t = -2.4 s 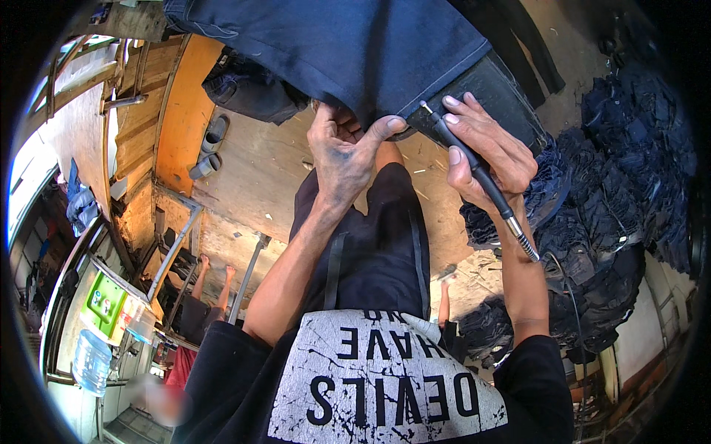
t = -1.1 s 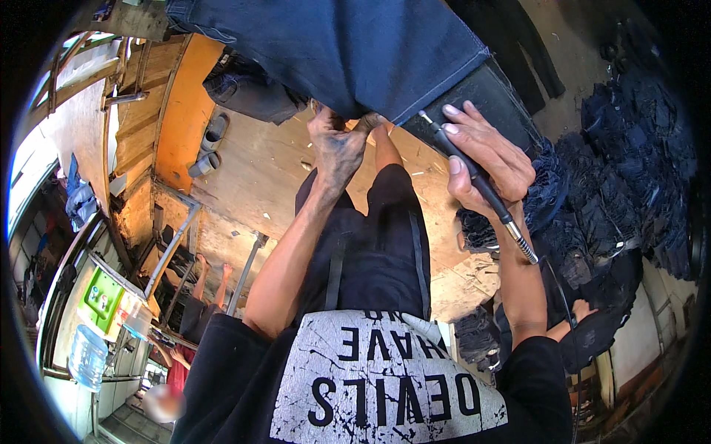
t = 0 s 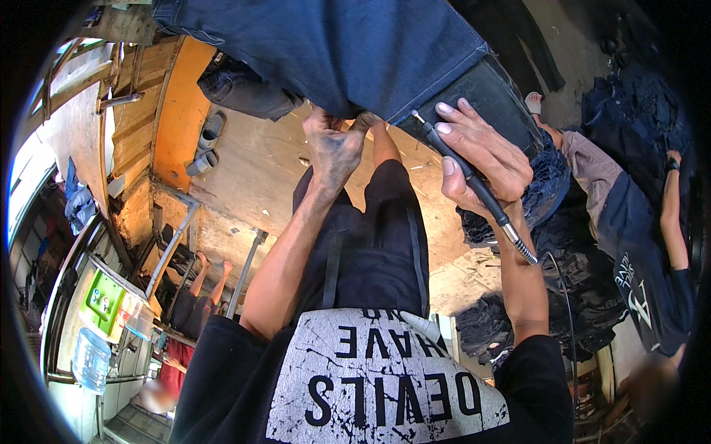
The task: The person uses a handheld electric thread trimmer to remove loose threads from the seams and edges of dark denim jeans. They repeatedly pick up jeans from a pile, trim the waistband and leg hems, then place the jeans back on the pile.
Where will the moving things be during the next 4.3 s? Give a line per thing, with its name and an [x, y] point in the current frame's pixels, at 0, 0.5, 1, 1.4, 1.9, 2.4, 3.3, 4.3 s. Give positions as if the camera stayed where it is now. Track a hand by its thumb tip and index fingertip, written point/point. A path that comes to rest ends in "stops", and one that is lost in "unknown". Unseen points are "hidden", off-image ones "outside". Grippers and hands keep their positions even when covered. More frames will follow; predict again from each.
handheld electric thread trimmer: [471, 180] [472, 177] [476, 174] [480, 170] [497, 154] [480, 172] [488, 158] [497, 149]
left hand: [378, 114]/[359, 98] [378, 113]/[359, 100] [374, 111]/[361, 101] [374, 112]/[362, 103] [367, 102]/[355, 101] stops
right hand: [450, 152]/[440, 129] [452, 152]/[443, 128] [457, 146]/[451, 120] [463, 142]/[456, 114] [485, 130]/[483, 101] [458, 147]/[449, 120] [471, 134]/[465, 105] [484, 128]/[481, 99]

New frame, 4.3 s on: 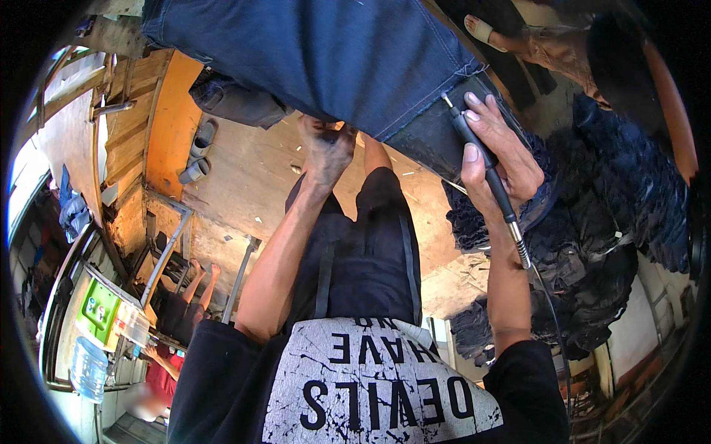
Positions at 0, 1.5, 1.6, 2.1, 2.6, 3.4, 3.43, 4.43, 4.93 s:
handheld electric thread trimmer: [484, 164] [548, 175] [532, 160] [471, 113] [535, 243] [446, 271] [444, 275] [500, 268] [524, 272]
dark blue denim jeans: [313, 61] [282, 17] [282, 17] [315, 15] [450, 99] [263, 110] [255, 110] [218, 84] [218, 84]
dark blue denim jeans with white label: hidden [510, 186] [510, 186] [510, 186] [510, 186] [510, 186] [510, 186] [507, 189] [494, 189]
left hand: [355, 115]/[353, 112] [249, 109]/[205, 69] [196, 49]/[145, 38] [201, 1]/outside [375, 7]/outside [319, 167]/[318, 155] [308, 169]/[308, 158] [274, 158]/[283, 132] [537, 218]/[558, 212]
right hand: [472, 143]/[469, 113] [561, 147]/[545, 103] [525, 112]/[528, 94] [456, 72]/[485, 58] [564, 229]/[573, 231] [440, 244]/[454, 239] [438, 245]/[453, 240] [503, 246]/[517, 256] [527, 247]/[543, 256]

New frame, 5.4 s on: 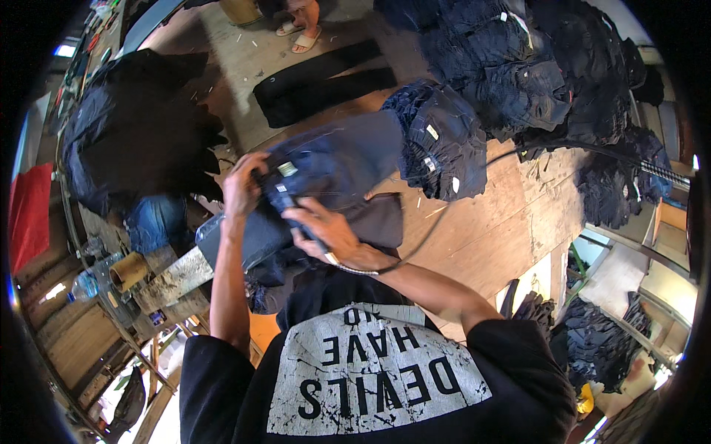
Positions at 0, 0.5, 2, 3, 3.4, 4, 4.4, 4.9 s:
handheld electric thread trimmer: [309, 231] [299, 199] [280, 228] [280, 224] [280, 222] [277, 219] [277, 217] [276, 212]
dark blue denim jeans with white label: [328, 178] [298, 180] [293, 184] [295, 185] [296, 185] [295, 190] stops
left hand: [252, 180]/[264, 170] [254, 252]/[235, 231] [259, 238]/[226, 234] stops
right hand: [299, 234]/[291, 215] [283, 216]/[274, 191] [270, 233]/[254, 230] [270, 230]/[254, 225] [270, 228]/[255, 222] [268, 224]/[252, 219] [267, 222]/[252, 217] [265, 220]/[254, 212]

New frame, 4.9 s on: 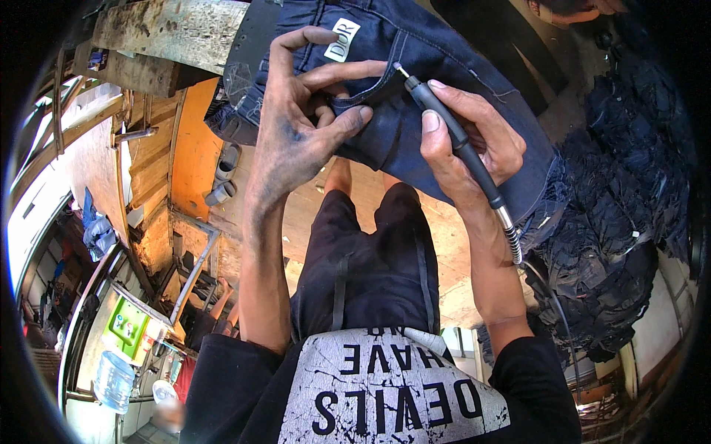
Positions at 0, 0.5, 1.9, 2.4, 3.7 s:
handheld electric thread trimmer: [461, 144] [463, 136] [467, 141] [464, 180] [500, 192]
dark blue denim jeans with white label: [409, 87] [404, 84] [398, 92] [306, 69] [377, 107]
left hand: [370, 112]/[330, 41] [366, 116]/[337, 44] [372, 114]/[347, 51] outside [465, 43]/[447, 24]
right hand: [425, 116]/[433, 88] [429, 108]/[437, 78] [440, 106]/[451, 80] [418, 142]/[446, 112] [476, 166]/[470, 147]

